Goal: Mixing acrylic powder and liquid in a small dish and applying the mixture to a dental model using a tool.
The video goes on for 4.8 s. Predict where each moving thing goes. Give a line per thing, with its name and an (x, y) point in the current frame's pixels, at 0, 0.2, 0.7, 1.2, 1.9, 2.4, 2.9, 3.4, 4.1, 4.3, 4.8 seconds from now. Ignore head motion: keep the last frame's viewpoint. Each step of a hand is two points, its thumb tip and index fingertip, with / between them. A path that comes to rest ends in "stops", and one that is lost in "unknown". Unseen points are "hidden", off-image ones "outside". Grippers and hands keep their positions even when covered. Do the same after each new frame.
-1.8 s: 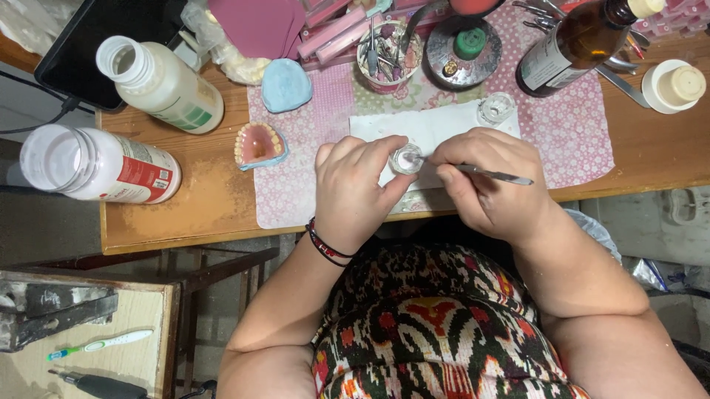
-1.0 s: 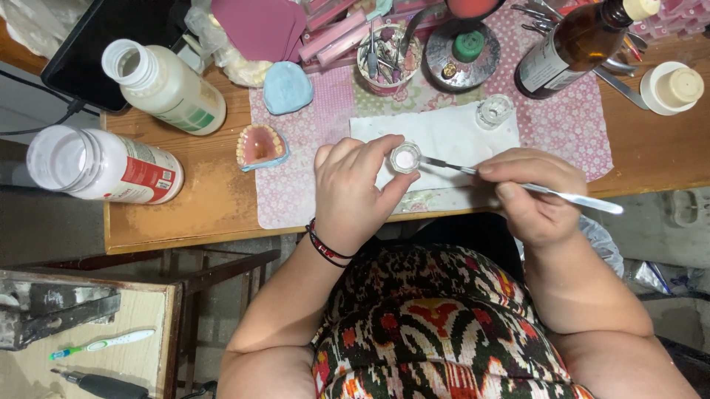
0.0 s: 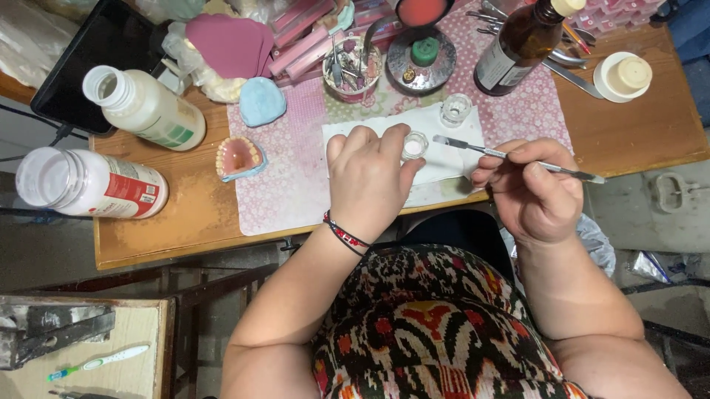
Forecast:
metal spatula: (513, 157) (517, 160) (506, 169) (414, 195) (261, 267) (227, 293) (221, 293) (222, 294) (203, 300) (208, 302) (193, 289)
left hand: (417, 162)/(404, 134) (425, 164)/(409, 137) (427, 166)/(415, 121) (318, 191)/(331, 193) (243, 272)/(252, 280) (218, 294)/(228, 304) (213, 292)/(219, 310) (209, 299)/(219, 312) (196, 307)/(210, 289) (206, 301)/(216, 306) (191, 309)/(202, 302)
right hand: (527, 171)/(514, 158) (528, 173)/(515, 161) (515, 179)/(497, 172) (495, 211)/(448, 191) (279, 253)/(290, 246) (247, 275)/(252, 268) (241, 275)/(242, 269) (240, 281)/(239, 272) (227, 284)/(223, 276) (230, 286)/(229, 280) (220, 272)/(222, 262)

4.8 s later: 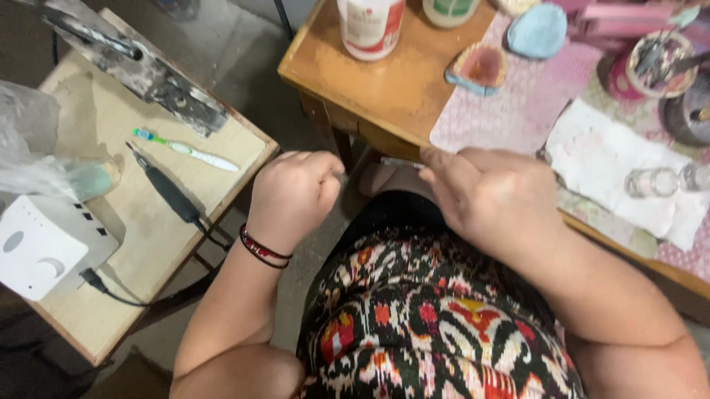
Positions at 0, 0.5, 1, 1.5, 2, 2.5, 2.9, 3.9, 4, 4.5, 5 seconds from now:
metal spatula: (415, 165) (414, 179) (433, 182) (429, 191) (600, 201) outside outside stops
left hand: (326, 176)/(336, 177) (361, 180)/(381, 168) (323, 174)/(312, 191) (393, 188)/(379, 203) (375, 158)/(385, 147) (576, 172)/(543, 174) outside outside outside outside outside
right hand: (431, 168)/(432, 161) (428, 179)/(423, 172) (439, 176)/(453, 175) (441, 173)/(457, 190) (620, 217)/(629, 200) outside outside outside outside outside outside

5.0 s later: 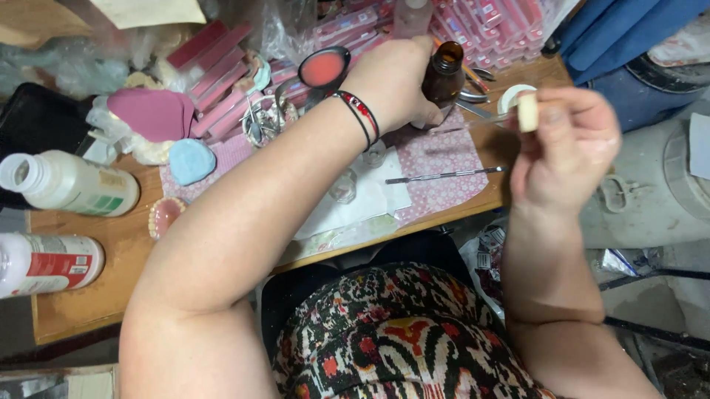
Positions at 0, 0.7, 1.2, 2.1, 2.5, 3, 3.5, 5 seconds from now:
glass dropper with cream cap and rubber bulb: (527, 112) (431, 136) (437, 139) (419, 163) (540, 24) (449, 51) stops
left hand: (432, 121)/(422, 68) (352, 215)/(331, 162) (356, 204)/(343, 171) (353, 198)/(342, 172) (354, 199)/(340, 172) (355, 205)/(335, 159) unknown
right hand: (546, 107)/(545, 97) (437, 131)/(447, 123) (443, 139)/(454, 125) (434, 163)/(441, 147) (559, 21)/(573, 25) (495, 70)/(524, 50) (433, 157)/(432, 174) (346, 222)/(350, 191)

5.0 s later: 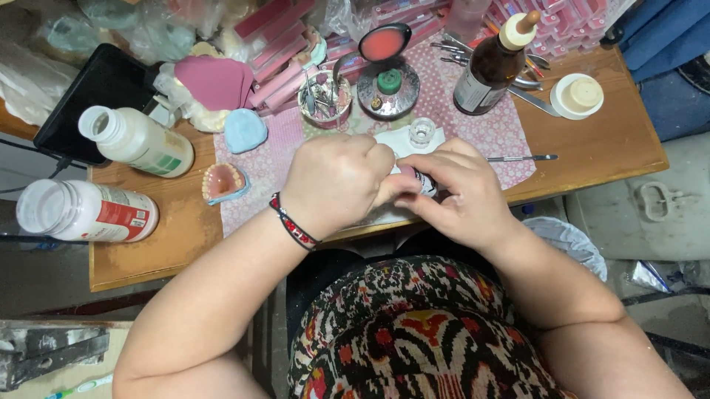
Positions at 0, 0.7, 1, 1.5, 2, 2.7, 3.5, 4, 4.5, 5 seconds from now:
small pink pigment bottle: (419, 182) (413, 185) (410, 182) (427, 159) (411, 157) (405, 158) (409, 155) (438, 154) (406, 177) (418, 192)
small white bottle cap: hidden hidden (390, 176) (383, 203) (379, 223) (389, 222) (389, 223) (381, 211) (387, 173) (386, 172)
left hand: (410, 181)/(380, 167) (410, 194)/(388, 175) (410, 200)/(380, 168) (377, 167)/(357, 175) (412, 235)/(388, 224) (412, 239)/(387, 223) (413, 240)/(388, 224) (393, 223)/(380, 213) (388, 152)/(390, 184) (385, 167)/(384, 177)
right hand: (396, 197)/(403, 168) (395, 200)/(400, 172) (391, 197)/(399, 169) (407, 170)/(417, 139) (413, 146)/(405, 140) (408, 144)/(401, 144) (415, 144)/(405, 140) (424, 167)/(438, 132) (410, 184)/(410, 167) (402, 192)/(411, 171)

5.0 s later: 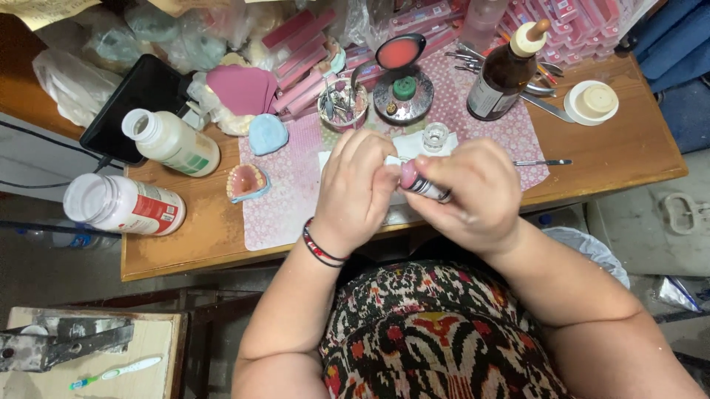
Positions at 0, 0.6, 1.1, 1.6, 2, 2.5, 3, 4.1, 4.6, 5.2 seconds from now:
glass dropper with cream cap and rubber bulb: (529, 39) (529, 39) (529, 39) (529, 39) (529, 39) (529, 39) (522, 35) (472, 130) (469, 138) (471, 140)
small pink pigment bottle: (423, 183) (409, 174) (405, 173) (403, 169) (405, 179) hidden hidden hidden hidden hidden
small white bottle cap: (393, 163) hidden hidden hidden (384, 176) hidden hidden hidden hidden hidden
left hand: (391, 156)/(391, 168) (390, 157)/(381, 171) (388, 154)/(376, 176) (388, 151)/(371, 170) (393, 189)/(372, 164) (174, 23)/outside (330, 65)/(305, 29) (407, 179)/(397, 144) stops
right hand: (409, 184)/(417, 162) (407, 181)/(409, 162) (402, 177)/(406, 159) (401, 177)/(406, 154) (409, 194)/(397, 159) (444, 141)/(460, 83) (526, 44)/(550, 1) (489, 122)/(490, 114) (483, 134)/(484, 123) (485, 137)/(487, 127)

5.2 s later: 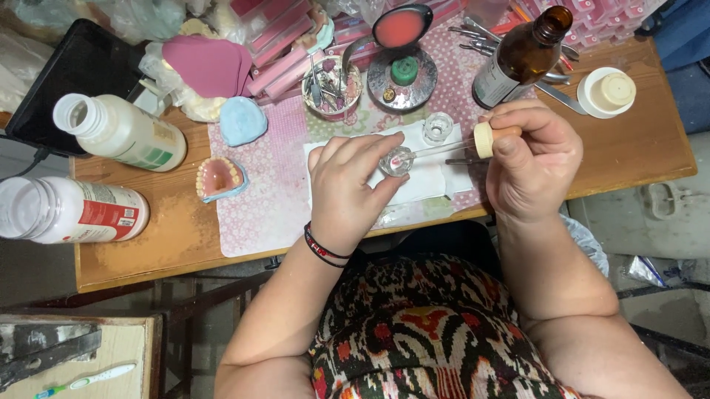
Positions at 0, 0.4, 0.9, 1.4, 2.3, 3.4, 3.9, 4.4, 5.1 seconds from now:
small glass mixing dish with powder: (396, 162) (396, 162) (397, 167) (398, 167) (403, 168) (401, 170) (401, 171) (400, 169) (386, 175)
glass dropper with cream cap and rubber bulb: (484, 140) (488, 139) (498, 136) (494, 138) (500, 139) (489, 147) (493, 147) (498, 146) (515, 141)
left hand: (405, 173)/(398, 138) (407, 175)/(400, 142) (412, 196)/(391, 152) (411, 186)/(398, 156) (418, 185)/(405, 151) (421, 187)/(394, 159) (421, 186)/(395, 161) (406, 182)/(403, 151) (403, 182)/(386, 159)
right hand: (500, 136)/(501, 124) (505, 140)/(504, 121) (515, 135)/(511, 119) (512, 137)/(506, 122) (520, 137)/(512, 123) (509, 150)/(505, 132) (514, 150)/(509, 132) (518, 149)/(512, 130) (537, 143)/(526, 126)

